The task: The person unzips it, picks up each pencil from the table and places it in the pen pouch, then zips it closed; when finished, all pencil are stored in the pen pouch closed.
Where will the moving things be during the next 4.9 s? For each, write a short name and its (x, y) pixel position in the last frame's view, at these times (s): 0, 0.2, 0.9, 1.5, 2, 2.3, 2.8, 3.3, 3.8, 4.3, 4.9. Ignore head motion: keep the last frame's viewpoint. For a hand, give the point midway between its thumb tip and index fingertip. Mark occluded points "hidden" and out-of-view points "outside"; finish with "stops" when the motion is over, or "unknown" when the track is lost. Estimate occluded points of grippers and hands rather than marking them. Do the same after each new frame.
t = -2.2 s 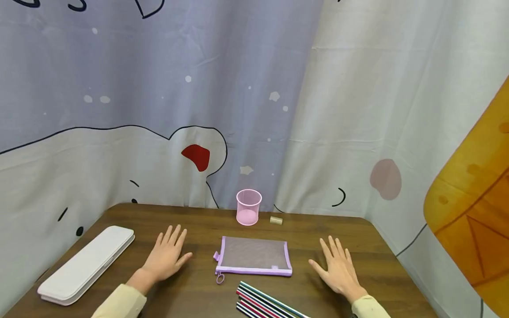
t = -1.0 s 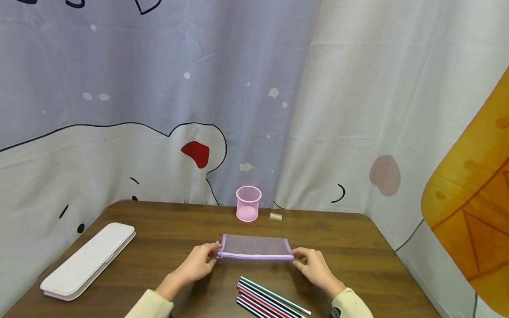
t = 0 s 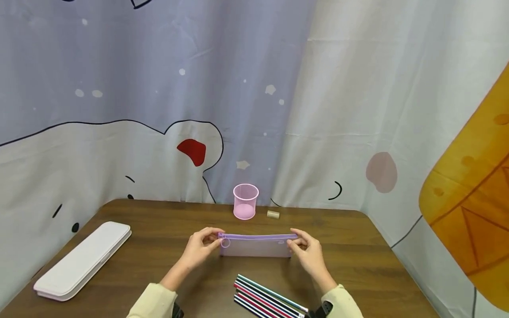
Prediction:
purple mesh zipper pen pouch: (256, 245) (256, 244) (269, 244) (270, 244) (272, 244) (274, 244) (255, 242) (254, 240) (252, 238) (262, 240) (260, 240)
left hand: (222, 235) (223, 236) (230, 240) (234, 239) (237, 240) (237, 240) (225, 233) (220, 231) (219, 229) (231, 241) (242, 251)
right hand: (284, 235) (259, 238) (230, 240) (238, 236) (243, 237) (247, 237) (277, 231) (296, 227) (289, 227) (263, 238) (255, 246)

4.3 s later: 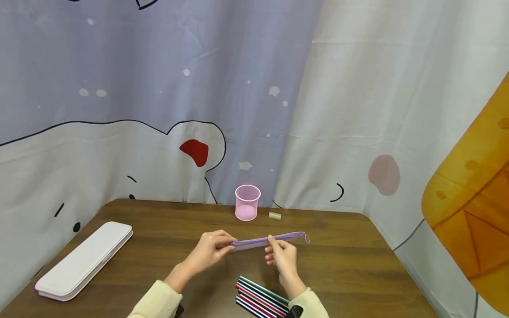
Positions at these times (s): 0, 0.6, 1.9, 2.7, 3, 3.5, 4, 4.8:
purple mesh zipper pen pouch: (264, 241) (262, 242) (242, 251) (242, 251) (242, 251) (241, 250) (240, 248) (244, 249)
green striped pencil: (273, 294) (273, 294) (273, 294) (273, 294) (273, 290) (279, 286) (290, 270) (271, 258)
left hand: (234, 243) (244, 253) (239, 234) (242, 233) stops
right hand: (265, 239) (257, 247) (255, 264) (272, 294) (277, 297) (279, 290) (283, 266) (263, 250)

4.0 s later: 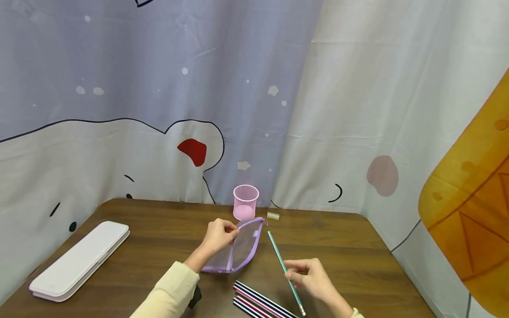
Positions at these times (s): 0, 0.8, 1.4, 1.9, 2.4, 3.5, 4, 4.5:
purple mesh zipper pen pouch: (238, 248) (242, 249) (245, 258) (245, 258) (244, 257) (246, 255) (245, 253) (246, 250)
green striped pencil: (286, 272) (263, 258) (257, 255) (255, 250) (253, 248) hidden hidden hidden
dark striped pencil: (270, 301) (270, 301) (270, 301) (270, 301) (270, 301) (270, 301) (272, 301) (301, 283)
left hand: (236, 230) (240, 230) (251, 240) (251, 238) (247, 235) (247, 235) (245, 234) (242, 230)
right hand: (281, 267) (261, 251) (255, 248) (251, 247) (253, 249) (269, 300) (272, 299) (296, 283)

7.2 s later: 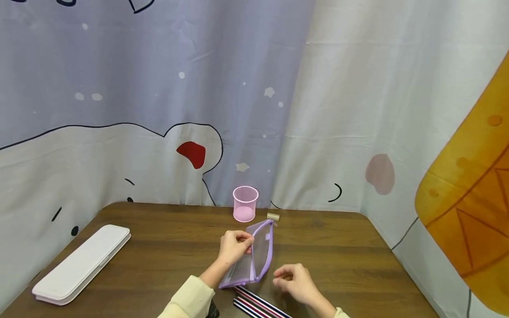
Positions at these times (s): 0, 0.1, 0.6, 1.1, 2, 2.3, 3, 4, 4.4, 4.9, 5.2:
purple mesh zipper pen pouch: (251, 257) (250, 257) (248, 257) (243, 255) (239, 253) (240, 253) (247, 257) stops
dark striped pencil: (270, 305) (270, 305) (270, 305) (272, 306) (287, 261) (271, 251) (259, 251) hidden hidden hidden hidden
left hand: (252, 237) (251, 237) (247, 236) (243, 236) (237, 233) (239, 233) (247, 236) stops
right hand: (270, 276) (270, 292) (271, 309) (274, 309) (282, 257) (269, 247) (257, 246) (263, 266) (270, 311) stops

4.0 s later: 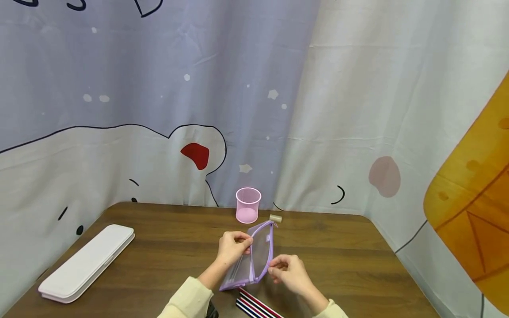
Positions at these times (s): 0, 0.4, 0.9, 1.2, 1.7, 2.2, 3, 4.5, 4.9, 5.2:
red striped pencil: (270, 309) (270, 309) (271, 310) (274, 311) (302, 283) (289, 255) (267, 254) hidden hidden hidden
right hand: (266, 267) (273, 313) (274, 311) (277, 311) (297, 283) (285, 250) (265, 247) (270, 310) (272, 317) (276, 312)

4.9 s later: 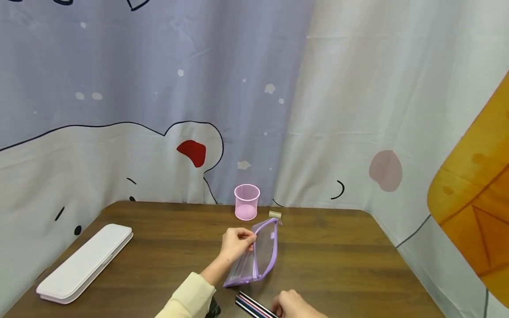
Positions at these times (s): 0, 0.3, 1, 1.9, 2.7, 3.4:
dark striped pencil: (270, 312) (270, 311) (293, 294) (287, 255) (266, 254) (267, 249)
right hand: (272, 315) (275, 309) (293, 297) (284, 246) (265, 246) (266, 246)

